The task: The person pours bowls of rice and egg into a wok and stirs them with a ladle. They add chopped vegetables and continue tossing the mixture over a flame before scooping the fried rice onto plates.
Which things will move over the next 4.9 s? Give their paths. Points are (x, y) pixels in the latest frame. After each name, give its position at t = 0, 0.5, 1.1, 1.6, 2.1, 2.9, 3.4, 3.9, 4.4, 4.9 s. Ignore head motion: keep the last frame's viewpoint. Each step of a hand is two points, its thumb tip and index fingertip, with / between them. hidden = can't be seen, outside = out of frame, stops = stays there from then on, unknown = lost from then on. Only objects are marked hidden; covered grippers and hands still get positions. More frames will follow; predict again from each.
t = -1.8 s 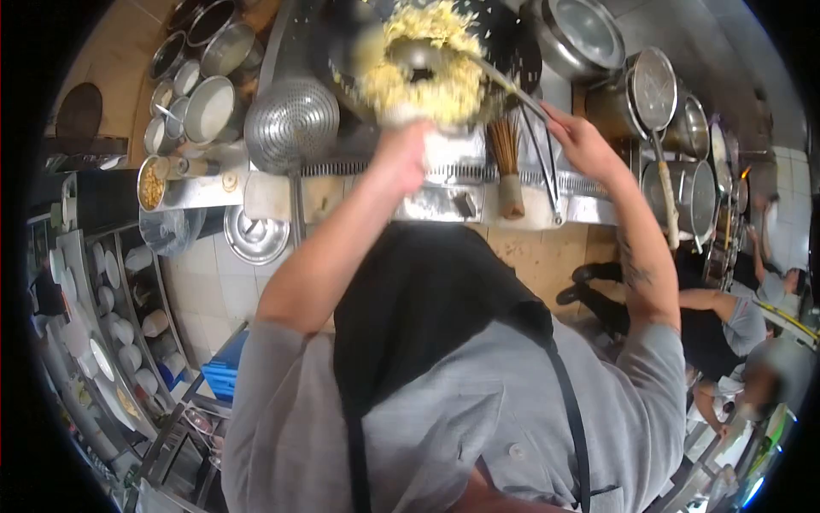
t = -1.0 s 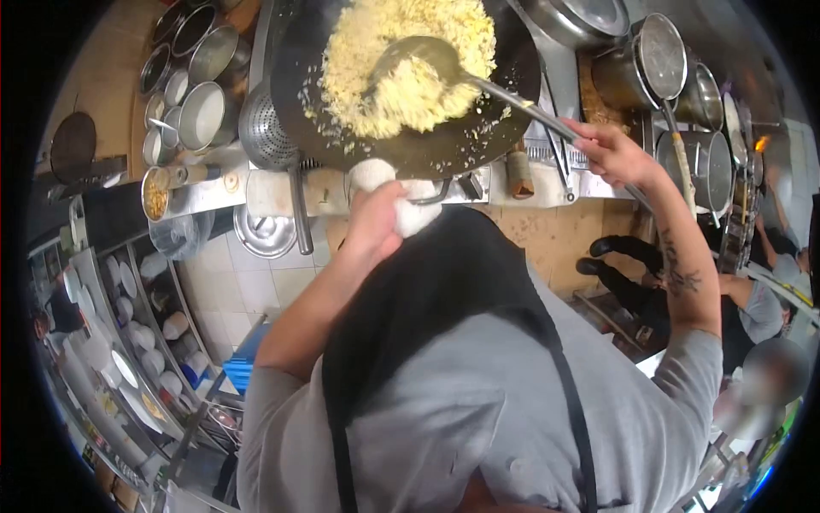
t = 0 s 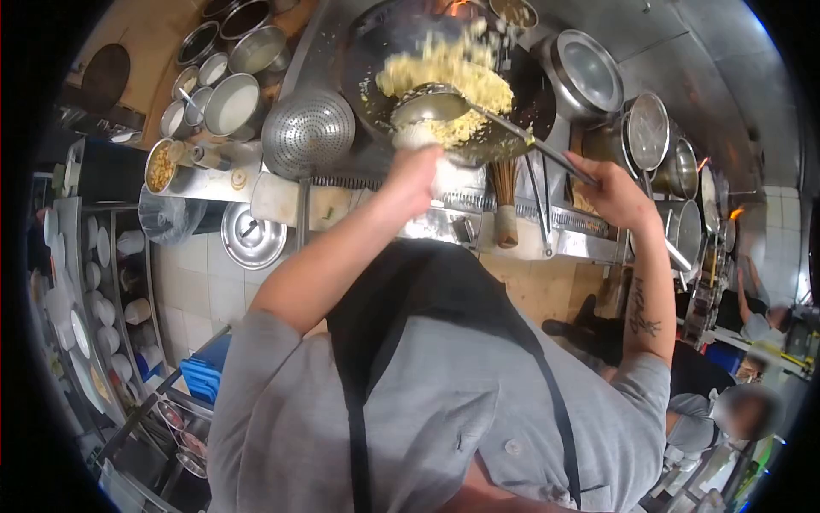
black wok: (448, 85) (436, 60) (431, 68) (442, 74) (439, 71) (434, 67) (430, 76) (430, 54) stops
long metal ladle: (525, 136) (541, 80) (526, 13) (523, 23) (511, 25) (493, 27) (527, 11) (502, 14) outside (513, 24)
folded white cloth: (425, 151) (428, 129) (432, 149) (429, 156) (427, 151) (422, 143) (420, 178) (426, 128) stops
egg fried rice: (446, 90) (430, 78) (431, 62) (440, 71) (435, 76) (427, 83) (431, 58) (413, 54) (410, 52) (422, 56)
left hand: (443, 156)/(448, 156) (440, 125)/(446, 128) (448, 144)/(451, 139) (445, 157)/(447, 156) unknown
right hand: (578, 189)/(562, 154) (533, 63)/(532, 64) outside outside unknown

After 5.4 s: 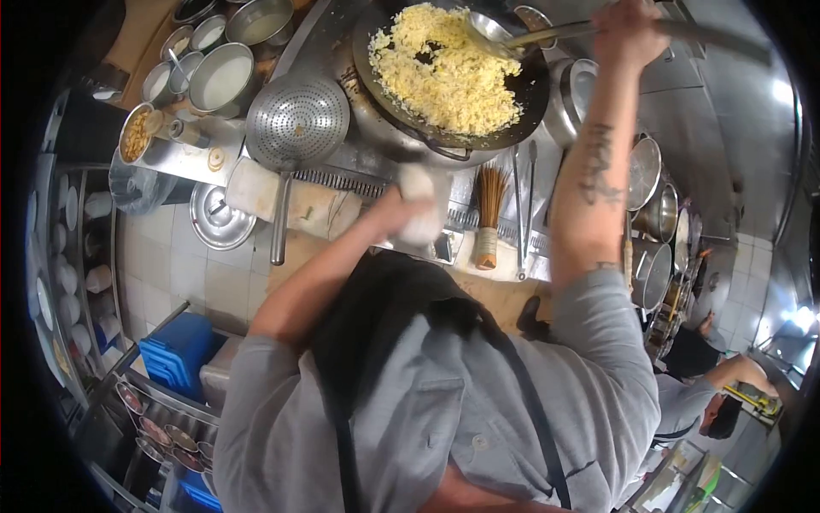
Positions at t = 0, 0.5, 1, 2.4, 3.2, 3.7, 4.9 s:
black wok: (451, 64) (451, 64) (462, 87) (446, 66) (452, 64) stops
long metal ladle: (583, 28) (605, 78) (562, 75) (577, 47) (563, 61) (590, 96) (514, 26)
folded white cloth: (418, 205) (419, 236) stops
egg fried rice: (446, 72) (459, 76) (461, 127) (415, 84) (448, 68) (492, 83) (416, 78)
seasoning shaker: (159, 124) (159, 124) (159, 124) (159, 124) (148, 126) (293, 32) (105, 125)
left hand: (433, 203)/(431, 194) (457, 215)/(462, 176) (478, 196)/(469, 196) (463, 172)/(464, 154) (160, 124)/(149, 118) (296, 55)/(311, 15) (134, 108)/(117, 104)
right hand: outside/(620, 13) (624, 45)/(627, 53) (611, 12)/(616, 32) (643, 20)/(638, 38) (630, 19)/(622, 30) (608, 46)/(615, 75) outside/(568, 10)

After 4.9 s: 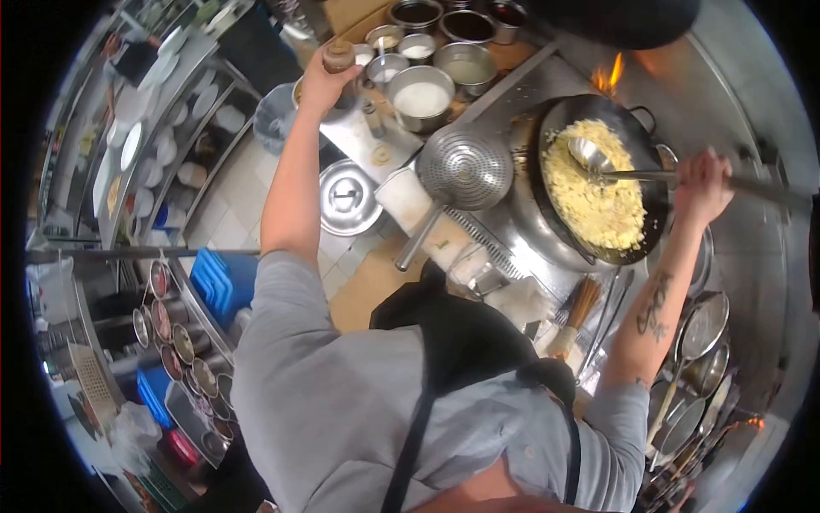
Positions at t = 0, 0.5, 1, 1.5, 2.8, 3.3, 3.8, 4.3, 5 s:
black wok: (600, 180) (600, 180) (602, 180) (577, 214) (601, 178) (584, 223) (600, 197) stops
long metal ladle: (666, 176) (672, 187) (679, 233) (694, 239) (686, 216) (677, 250) (673, 235) (678, 230) (726, 219)
egg fried rice: (594, 186) (592, 178) (623, 208) (649, 233) (621, 217) (620, 246) (617, 242) (616, 223) (627, 222)
seasoning shaker: (338, 59) (345, 105) (354, 105) stops
left hand: (364, 67)/(346, 52) (352, 121)/(337, 109) (597, 277)/(585, 267) (567, 334)/(552, 325) (585, 265)/(585, 247) (608, 314)/(588, 305) (597, 305)/(582, 297) (574, 302)/(562, 298) (594, 298)/(577, 293)
right hand: (699, 153)/(701, 175) (718, 169)/(715, 178) (726, 213)/(725, 222) (750, 217)/(746, 231) (720, 188)/(715, 206) (740, 191)/(738, 208) (731, 190)/(730, 204) (719, 198)/(719, 217) (780, 186)/(778, 205)

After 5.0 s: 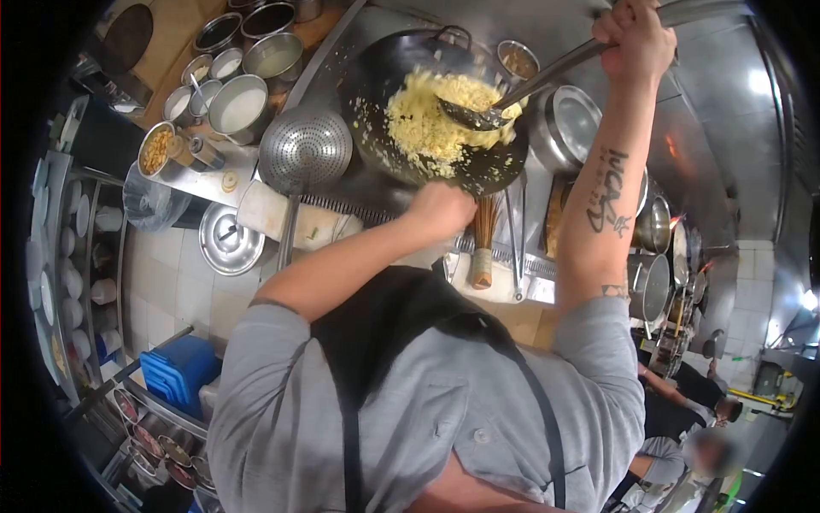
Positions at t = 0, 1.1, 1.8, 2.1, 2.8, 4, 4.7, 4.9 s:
black wok: (436, 113) (438, 129) (444, 113) (443, 91) (443, 91) (459, 112) (434, 116) (441, 94)
long metal ladle: (570, 59) (550, 89) (592, 106) (514, 168) (504, 124) (502, 177) (560, 154) (538, 66)
folded white cloth: (422, 257) (422, 257) (422, 257) (427, 246) (406, 231) (434, 189) (427, 201) (433, 172)
egg fried rice: (446, 118) (450, 104) (468, 118) (448, 105) (438, 104) (443, 112) (435, 114) (431, 104)
left hand: (472, 212)/(453, 216) (456, 245)/(438, 246) (467, 212)/(454, 207) (418, 237)/(408, 204) (405, 224)/(414, 212) (445, 202)/(449, 200) (437, 193)/(441, 191) (446, 161)/(447, 162)
right hand: outside/(633, 16) (574, 46)/(583, 70) (656, 69)/(650, 95) (525, 175)/(518, 171) (508, 161)/(512, 149) (524, 227)/(524, 209) (601, 168)/(564, 151) (565, 19)/(556, 47)

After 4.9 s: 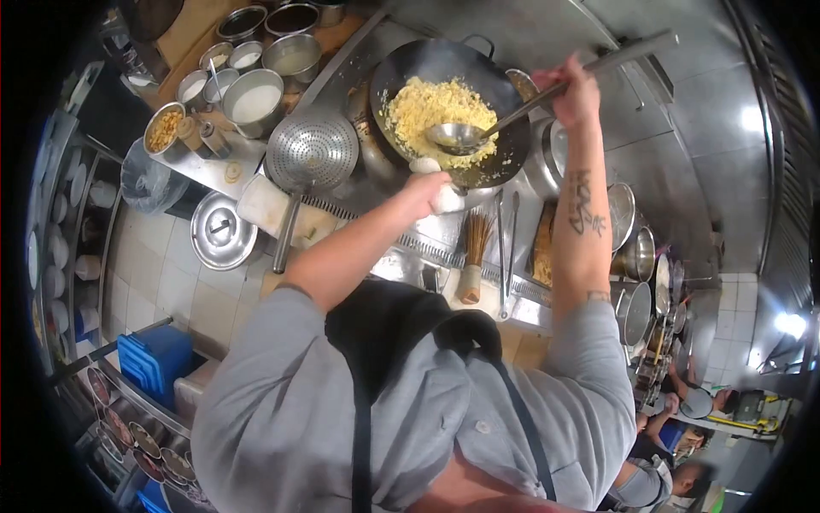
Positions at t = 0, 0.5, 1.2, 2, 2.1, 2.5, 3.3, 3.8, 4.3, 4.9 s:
black wok: (450, 113) (450, 114) (434, 159) (450, 115) (448, 115) (448, 106) stops
long metal ladle: (545, 95) (583, 110) (572, 97) (541, 80) (517, 128) (511, 217) stops
folded white cloth: (437, 185) (436, 185) (411, 264) (431, 182) (422, 186) (382, 221) (504, 457) (509, 419) (445, 364) (450, 371)
egg fried rice: (441, 121) (447, 122) (453, 123) (446, 111) (445, 115) (457, 114) stops
left hand: (448, 176)/(449, 178) (448, 177)/(449, 179) (429, 250)/(431, 238) (441, 174)/(441, 175) (432, 179)/(435, 185) (368, 191)/(373, 206) (507, 435)/(499, 435) (504, 399)/(499, 397) (438, 338)/(431, 338) (446, 345)/(438, 342)
right hand: (574, 55)/(563, 79) (595, 82)/(589, 95) (594, 61)/(590, 82) (581, 51)/(568, 64) (530, 107)/(520, 115) (463, 301)/(449, 295) outside outside outside outside

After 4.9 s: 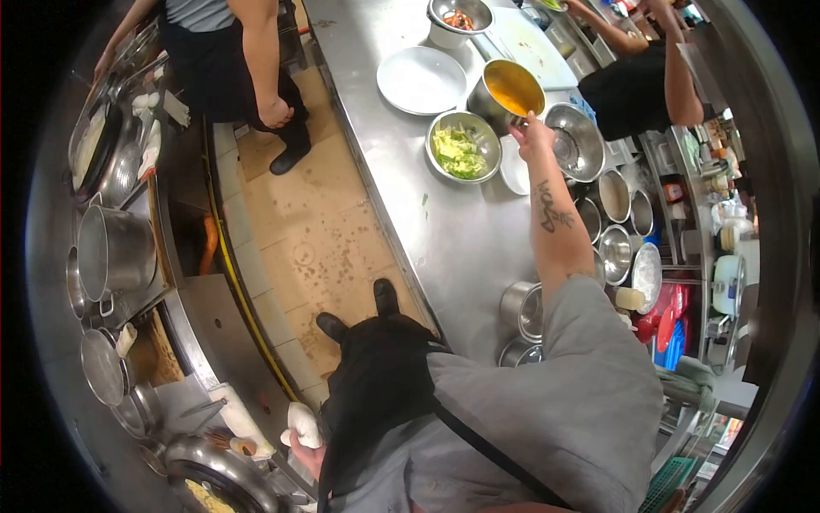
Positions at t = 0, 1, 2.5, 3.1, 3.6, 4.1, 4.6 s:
folded white cloth: (302, 426) (309, 490) (287, 494) (287, 446) (283, 451) (277, 494) outside
shallow steel bowl: (464, 146) (167, 414) (266, 322) (488, 237) (484, 231) (488, 255) hidden
chopped green vegetables: (457, 151) (177, 424) (220, 507) stops
left hand: (291, 430)/(296, 423) (313, 501)/(307, 486) (288, 505)/(285, 491) (281, 462)/(279, 438) (280, 465)/(276, 447) (278, 504)/(271, 491) outside
right hand: (528, 116)/(524, 118) (200, 434)/(198, 428) (301, 331)/(297, 326) (500, 251)/(495, 250) (496, 247)/(491, 242) (401, 261)/(390, 262) (209, 506)/(201, 501)

